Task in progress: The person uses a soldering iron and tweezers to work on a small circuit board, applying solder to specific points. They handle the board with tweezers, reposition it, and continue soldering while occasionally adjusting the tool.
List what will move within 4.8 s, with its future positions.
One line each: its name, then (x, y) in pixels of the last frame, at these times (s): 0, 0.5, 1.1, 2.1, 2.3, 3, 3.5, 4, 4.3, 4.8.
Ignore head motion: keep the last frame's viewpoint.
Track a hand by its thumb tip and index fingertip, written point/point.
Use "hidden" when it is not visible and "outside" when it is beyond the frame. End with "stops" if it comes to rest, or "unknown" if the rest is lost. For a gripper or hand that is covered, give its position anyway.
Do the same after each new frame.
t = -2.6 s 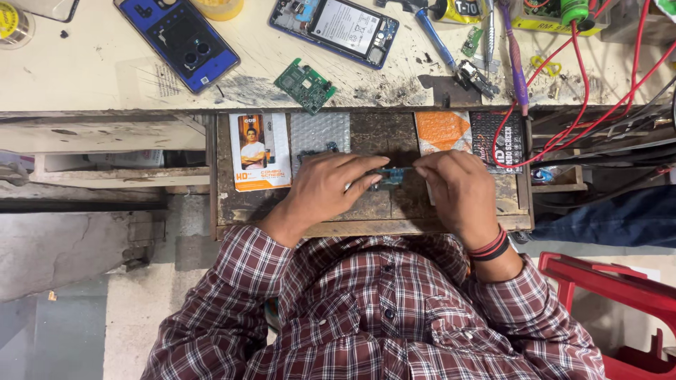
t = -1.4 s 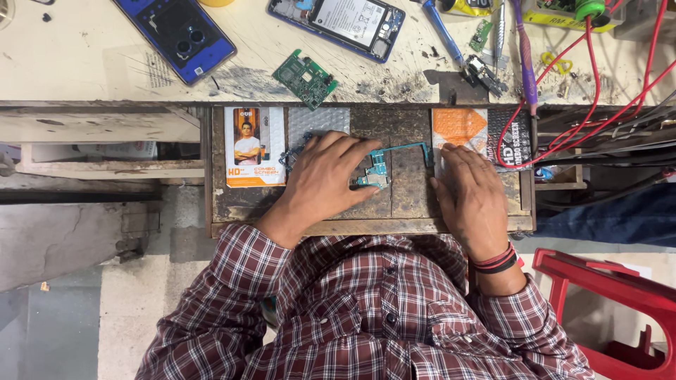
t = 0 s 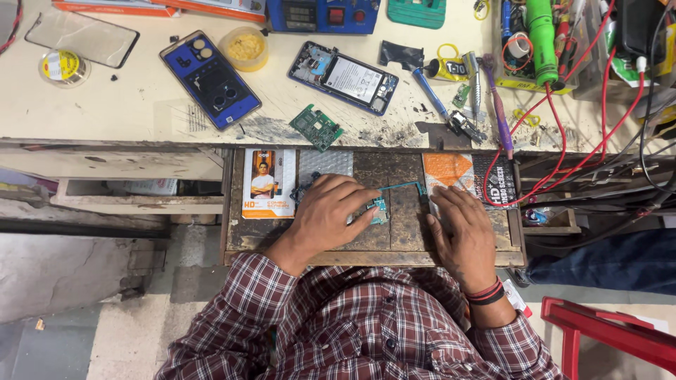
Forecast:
metal tweezers: hidden hidden hidden hidden hidden hidden hidden outside outside (496, 246)
left hand: (376, 211)/(374, 194) (365, 204)/(370, 187) (371, 228)/(374, 186) (372, 223)/(372, 190) (371, 220)/(372, 188) (368, 218)/(372, 191) (368, 217)/(371, 192) (365, 217)/(370, 194) (367, 217)/(371, 194) (380, 224)/(382, 200)

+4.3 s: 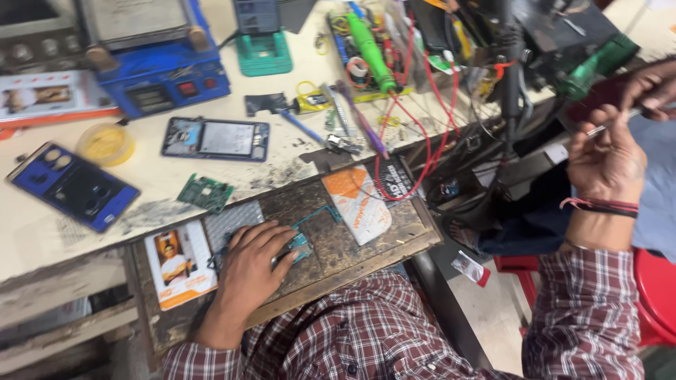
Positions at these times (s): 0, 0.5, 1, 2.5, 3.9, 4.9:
metal tweezers: (610, 125) (414, 234) (290, 255) (263, 243) (269, 246) (264, 241)
left hand: (294, 254)/(291, 232) (306, 257)/(300, 234) (294, 257)/(297, 253) (278, 241)/(271, 236) (283, 243)/(279, 237) (286, 242)/(280, 236)
right hand: (637, 104)/(614, 103) (418, 230)/(412, 227) (328, 266)/(326, 259) (303, 253)/(296, 218) (302, 251)/(297, 215) (585, 12)/outside

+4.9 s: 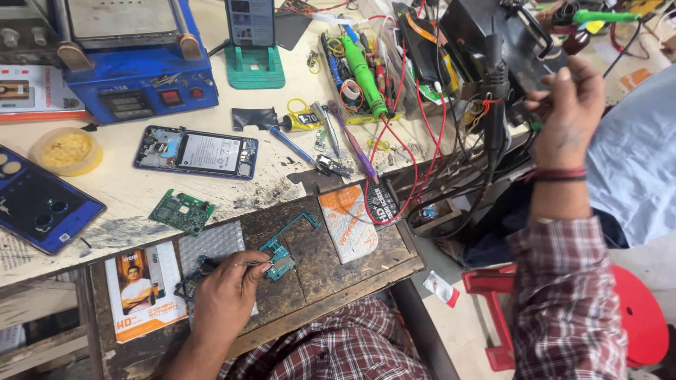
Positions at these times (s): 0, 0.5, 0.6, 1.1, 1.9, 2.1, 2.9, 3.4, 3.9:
green soldering iron: (594, 16) (599, 8) (600, 8) outside (370, 281) (359, 281) (334, 286) (333, 285) (328, 287)
right hand: (563, 61)/(567, 51) outside outside outside (366, 279)/(369, 271) (354, 278)/(357, 272) (325, 281)/(329, 276) stops

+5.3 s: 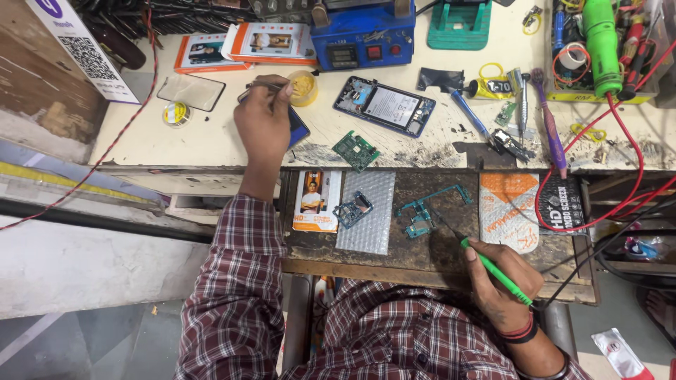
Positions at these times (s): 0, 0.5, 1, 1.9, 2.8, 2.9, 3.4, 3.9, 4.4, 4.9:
metal tweezers: (261, 87) (294, 104) (300, 98) (286, 105) (385, 216) stops
green soldering iron: (481, 259) (481, 259) (479, 258) (480, 256) (491, 273) (492, 274) (481, 268) stops
round tub of yellow flux: (302, 88) (321, 114) stops
left hand: (293, 84)/(285, 83) (313, 105)/(305, 102) (319, 99)/(310, 97) (307, 103)/(302, 102) (408, 218)/(405, 212) stops
right hand: (472, 247)/(476, 244) (472, 247)/(476, 245) (471, 247)/(475, 243) (471, 246)/(476, 244) (479, 260)/(486, 257) (480, 260)/(487, 257) (471, 256)/(476, 256) (469, 254)/(473, 256) stops

